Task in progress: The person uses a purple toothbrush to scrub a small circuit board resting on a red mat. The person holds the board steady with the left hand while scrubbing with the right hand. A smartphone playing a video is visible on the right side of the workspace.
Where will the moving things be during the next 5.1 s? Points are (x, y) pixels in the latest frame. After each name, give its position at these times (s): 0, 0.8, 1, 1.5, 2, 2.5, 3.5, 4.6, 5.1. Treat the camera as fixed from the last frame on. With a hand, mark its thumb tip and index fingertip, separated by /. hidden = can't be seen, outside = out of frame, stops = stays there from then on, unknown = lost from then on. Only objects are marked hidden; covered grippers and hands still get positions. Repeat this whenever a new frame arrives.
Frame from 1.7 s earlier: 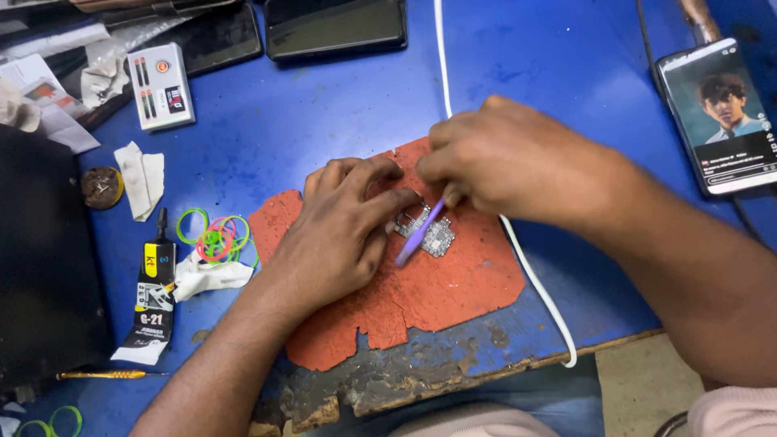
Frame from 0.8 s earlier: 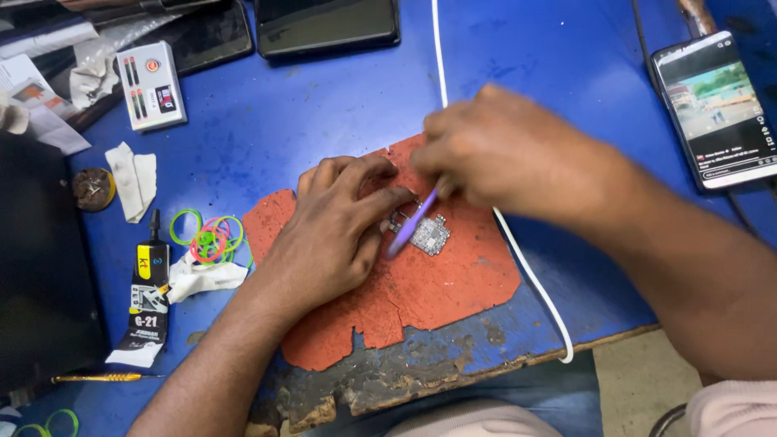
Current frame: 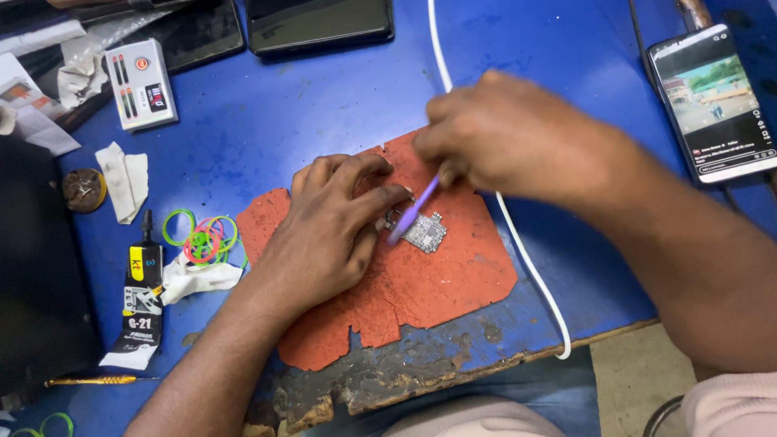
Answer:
purple toothbrush: (429, 191) (426, 194) (437, 178) (422, 205) (445, 175) (431, 207) (455, 189) (465, 188) (442, 205)
right hand: (448, 180)/(447, 164) (442, 185)/(443, 170) (451, 163)/(455, 156) (441, 187)/(432, 186) (468, 162)/(459, 153) (457, 200)/(437, 189) (467, 177)/(462, 165) (477, 171)/(469, 160) (454, 195)/(450, 181)

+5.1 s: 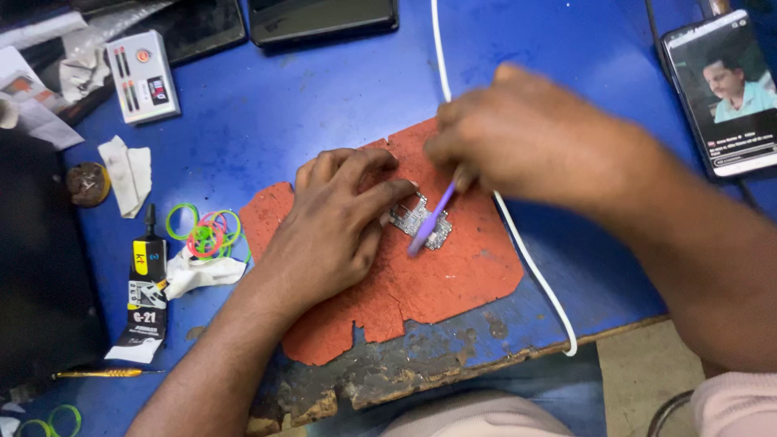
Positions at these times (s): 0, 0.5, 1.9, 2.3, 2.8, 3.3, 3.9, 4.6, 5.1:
purple toothbrush: (446, 198) (436, 198) (418, 101) (414, 94) (425, 102) (412, 179) (399, 185) (399, 182) (412, 151)
small circuit board: (422, 222) (424, 226) (422, 223) (405, 223) (387, 211) (389, 210) (390, 216) (391, 215) (385, 214)
left hand: (372, 222)/(410, 189) (373, 229)/(412, 191) (436, 261)/(411, 179) (373, 259)/(420, 200) (334, 199)/(365, 169) (346, 169)/(361, 143) (356, 178)/(371, 145) (364, 180)/(379, 145) (363, 183)/(377, 146)
right hand: (457, 188)/(454, 173) (457, 183)/(445, 176) (439, 94)/(439, 74) (431, 96)/(429, 72) (442, 109)/(438, 77) (427, 172)/(424, 161) (425, 166)/(428, 163) (429, 168)/(421, 163) (429, 135)/(433, 126)

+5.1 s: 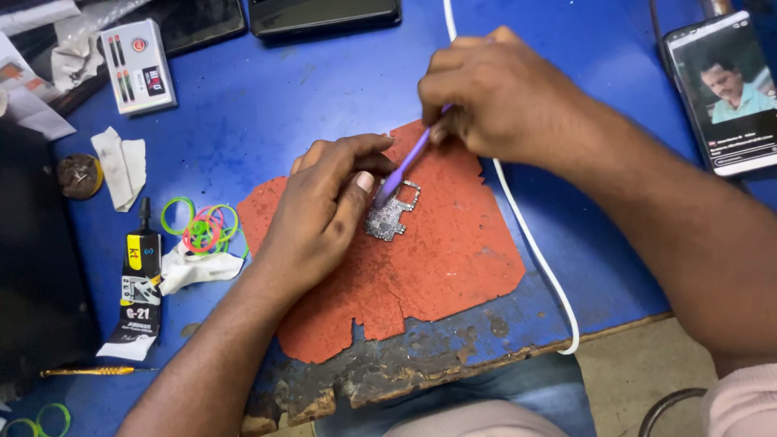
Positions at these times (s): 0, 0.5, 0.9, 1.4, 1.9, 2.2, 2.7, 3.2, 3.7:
purple toothbrush: (418, 148) (402, 186) (415, 166) (408, 167) (421, 146) (420, 146) (408, 170) (425, 147) (409, 172)
right hand: (434, 132)/(439, 123) (429, 167)/(423, 162) (440, 155)/(426, 152) (432, 151)/(425, 154) (435, 133)/(440, 123) (435, 135)/(437, 124) (429, 161)/(425, 155) (442, 134)/(444, 124) (431, 158)/(429, 153)

